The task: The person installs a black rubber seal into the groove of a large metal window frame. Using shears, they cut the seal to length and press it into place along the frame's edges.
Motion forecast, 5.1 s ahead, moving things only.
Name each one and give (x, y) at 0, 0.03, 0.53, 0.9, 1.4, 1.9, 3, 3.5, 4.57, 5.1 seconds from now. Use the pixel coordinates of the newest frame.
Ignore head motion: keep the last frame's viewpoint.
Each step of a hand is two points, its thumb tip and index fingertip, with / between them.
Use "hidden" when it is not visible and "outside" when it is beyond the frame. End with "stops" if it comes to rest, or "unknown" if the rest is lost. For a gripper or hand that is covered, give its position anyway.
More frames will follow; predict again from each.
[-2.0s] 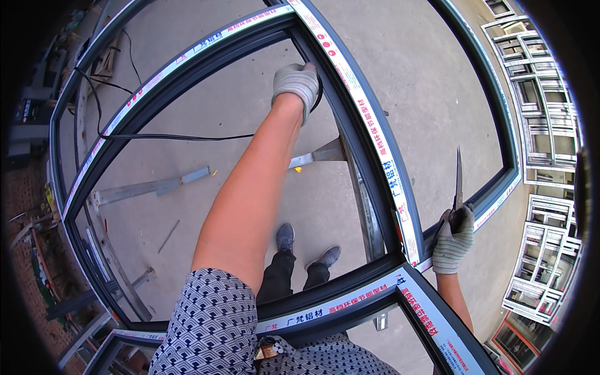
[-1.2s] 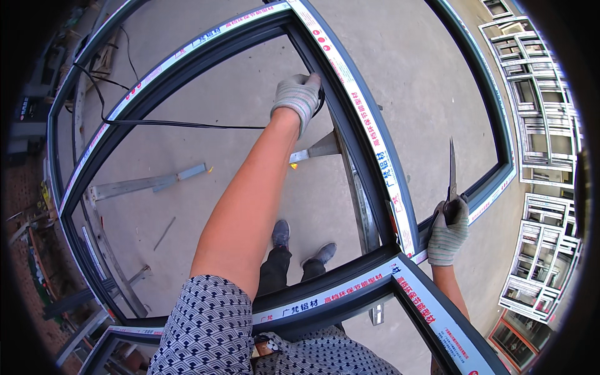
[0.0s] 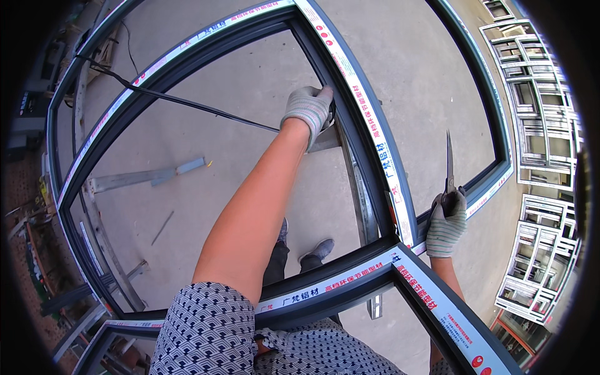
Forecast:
black rubber seal strip: (216, 112) (217, 110) (219, 107) (223, 105) (225, 98) (219, 99) (235, 130) (222, 163) (229, 142) (222, 141)
left hand: (327, 88)/(327, 100) (329, 89)/(328, 101) (331, 96)/(329, 111) (334, 103)/(329, 114) (339, 109)/(333, 119) (331, 126)/(318, 128) (341, 121)/(342, 131) (342, 111)/(334, 114) (353, 133)/(338, 127) (356, 145)/(339, 142)

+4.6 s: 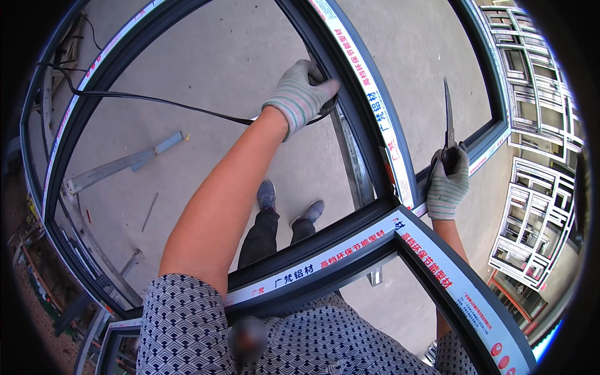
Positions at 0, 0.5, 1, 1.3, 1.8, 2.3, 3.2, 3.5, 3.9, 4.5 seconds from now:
black rubber seal strip: (197, 110) (189, 110) (199, 113) (178, 142) (209, 193) (227, 180) (228, 193) (244, 196) stops
left hand: (337, 86)/(319, 81) (341, 98)/(322, 97) (341, 103)/(324, 108) (286, 137)/(282, 142) (327, 207)/(324, 207) (356, 208)/(351, 206) (343, 213)/(336, 215) (373, 205)/(364, 209) (380, 202)/(372, 219) (384, 200)/(378, 221)

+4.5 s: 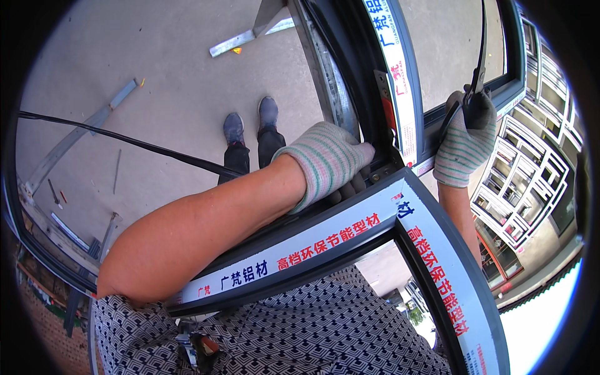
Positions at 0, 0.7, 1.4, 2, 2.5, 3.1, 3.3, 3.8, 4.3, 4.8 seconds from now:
large metal shears: (477, 80) (464, 88) (475, 93) (439, 153) (428, 154) (426, 151) (428, 150) (462, 75) (471, 77) (468, 77)
black rubber seal strip: (178, 157) (131, 130) (130, 136) (114, 147) (121, 142) (121, 138) (119, 140) (113, 122) (139, 82) (146, 74)
left hand: (376, 148)/(366, 176) (373, 149)/(362, 166) (315, 130)/(308, 156) (320, 102)/(323, 128) (345, 103)/(346, 124) (349, 105)/(349, 125) (348, 110)/(350, 122) (276, 61)/(275, 72) (312, 8)/(285, 18) (326, 8)/(285, 4)
right hand: (456, 97)/(471, 87) (452, 104)/(464, 94) (451, 104)/(462, 90) (445, 183)/(454, 191) (431, 184)/(433, 189) (427, 183)/(430, 184) (427, 184)/(436, 184) (440, 96)/(448, 102) (455, 89)/(466, 86) (453, 88)/(464, 87)

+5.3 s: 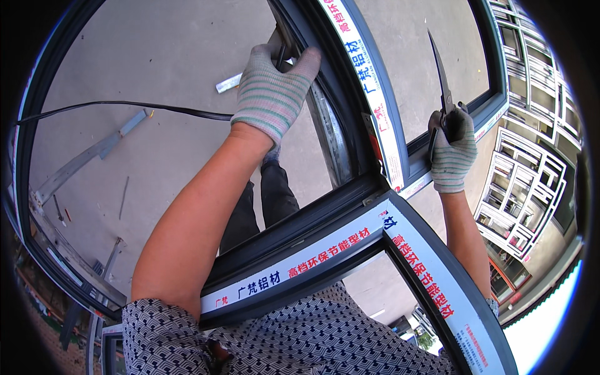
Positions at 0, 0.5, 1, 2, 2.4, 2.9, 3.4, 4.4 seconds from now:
black rubber seal strip: (173, 109) (169, 119) (174, 121) (186, 128) (193, 136) (198, 145) (203, 145) (207, 159)
left hand: (321, 60)/(284, 57) (328, 76)/(287, 64) (336, 92)/(292, 76) (344, 121)/(303, 100) (347, 135)/(312, 113) (350, 153)/(315, 121) (350, 147)/(317, 123) (357, 171)/(319, 140)

